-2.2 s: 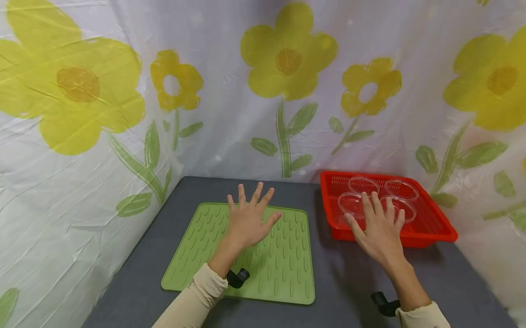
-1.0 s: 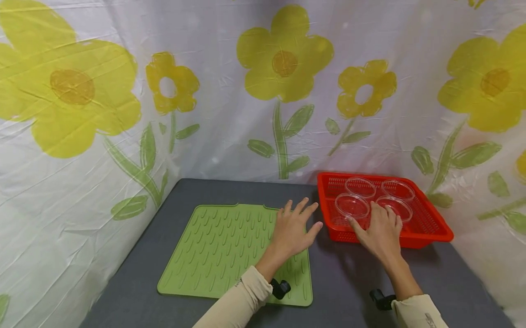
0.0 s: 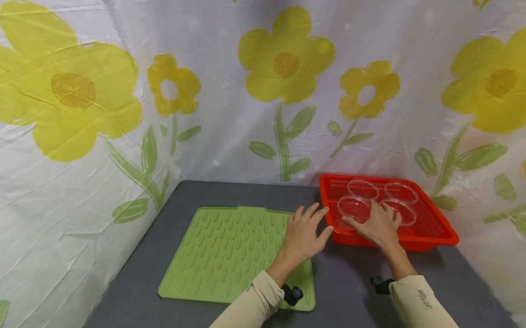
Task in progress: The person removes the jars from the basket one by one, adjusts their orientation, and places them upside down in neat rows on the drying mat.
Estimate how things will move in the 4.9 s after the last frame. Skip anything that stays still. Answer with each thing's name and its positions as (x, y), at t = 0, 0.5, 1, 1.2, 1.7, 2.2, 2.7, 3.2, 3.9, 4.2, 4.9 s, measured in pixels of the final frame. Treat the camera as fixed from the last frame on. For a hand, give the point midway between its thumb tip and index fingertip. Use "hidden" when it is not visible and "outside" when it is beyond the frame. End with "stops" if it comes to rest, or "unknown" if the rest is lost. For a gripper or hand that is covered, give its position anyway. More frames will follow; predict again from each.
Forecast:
clear plastic jar: (351, 216) (350, 216) (349, 216) (351, 214) (357, 204) (352, 204) (348, 213) (340, 214) (335, 221) stops
left hand: (324, 216) (322, 216) (324, 216) (324, 216) (324, 213) (320, 207) (323, 210) (322, 212) (325, 216) stops
right hand: (352, 211) (352, 211) (352, 211) (353, 208) (359, 194) (354, 195) (348, 202) (341, 206) (334, 213) stops

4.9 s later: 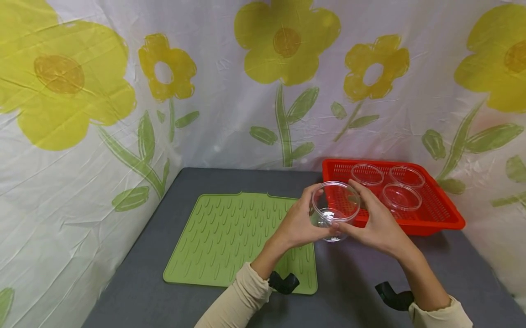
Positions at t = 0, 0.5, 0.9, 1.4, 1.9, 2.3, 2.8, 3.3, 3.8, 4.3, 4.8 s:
clear plastic jar: (334, 210) (326, 204) (325, 204) (324, 204) (322, 206) (321, 213) (320, 222) (319, 222) (315, 220) stops
left hand: (327, 206) (313, 196) (311, 196) (310, 195) (302, 192) (305, 193) (310, 209) (302, 210) (291, 207) stops
right hand: (335, 203) (333, 205) (330, 205) (328, 205) (325, 207) (319, 216) (316, 224) (314, 224) (321, 218) stops

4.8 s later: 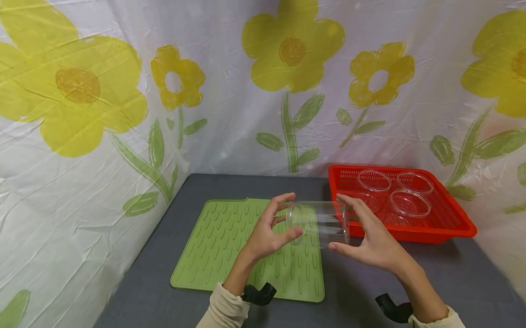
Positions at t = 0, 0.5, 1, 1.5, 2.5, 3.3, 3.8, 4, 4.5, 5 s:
clear plastic jar: (318, 225) (320, 227) (319, 227) (316, 227) (309, 221) (304, 221) (297, 221) (290, 220) (276, 217) (259, 214)
left hand: (294, 212) (313, 228) (315, 232) (312, 230) (299, 223) (257, 216) (216, 213) (214, 220) (217, 235) (216, 238)
right hand: (326, 219) (320, 220) (316, 221) (314, 221) (315, 219) (307, 215) (298, 214) (290, 213) (276, 211) (260, 207)

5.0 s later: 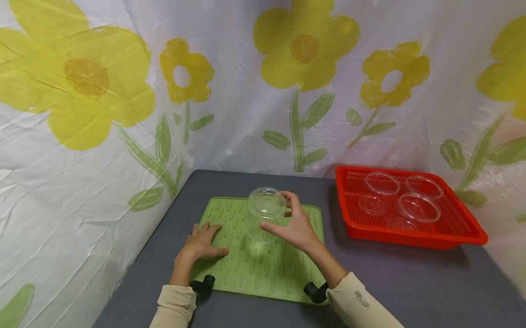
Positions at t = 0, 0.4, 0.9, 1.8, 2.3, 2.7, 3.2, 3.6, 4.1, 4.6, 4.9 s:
clear plastic jar: (265, 214) (259, 210) (251, 207) (234, 203) (226, 203) (223, 203) stops
right hand: (266, 207) (260, 201) (251, 196) (234, 195) (226, 194) (224, 195) (221, 195) (222, 195) (223, 196) (233, 198) (250, 199)

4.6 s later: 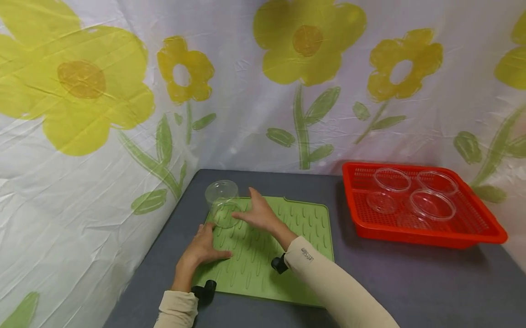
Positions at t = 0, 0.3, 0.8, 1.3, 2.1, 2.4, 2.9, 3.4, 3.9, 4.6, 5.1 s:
right hand: (237, 198) (254, 199) (275, 210) (292, 212) (331, 211) (369, 200) (423, 189) (430, 198) (428, 201) stops

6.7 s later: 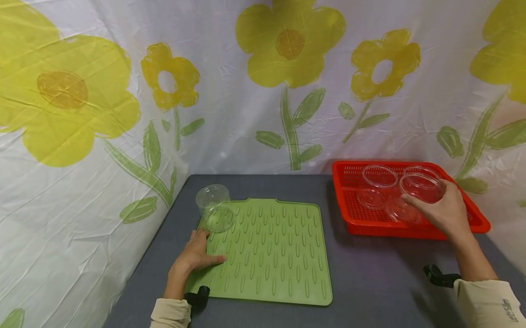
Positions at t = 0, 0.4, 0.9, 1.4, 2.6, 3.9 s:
clear plastic jar: (413, 199) (413, 195) (410, 194) (407, 190) (386, 192) (352, 202)
right hand: (419, 187) (418, 182) (414, 179) (407, 176) (386, 181) (349, 191)

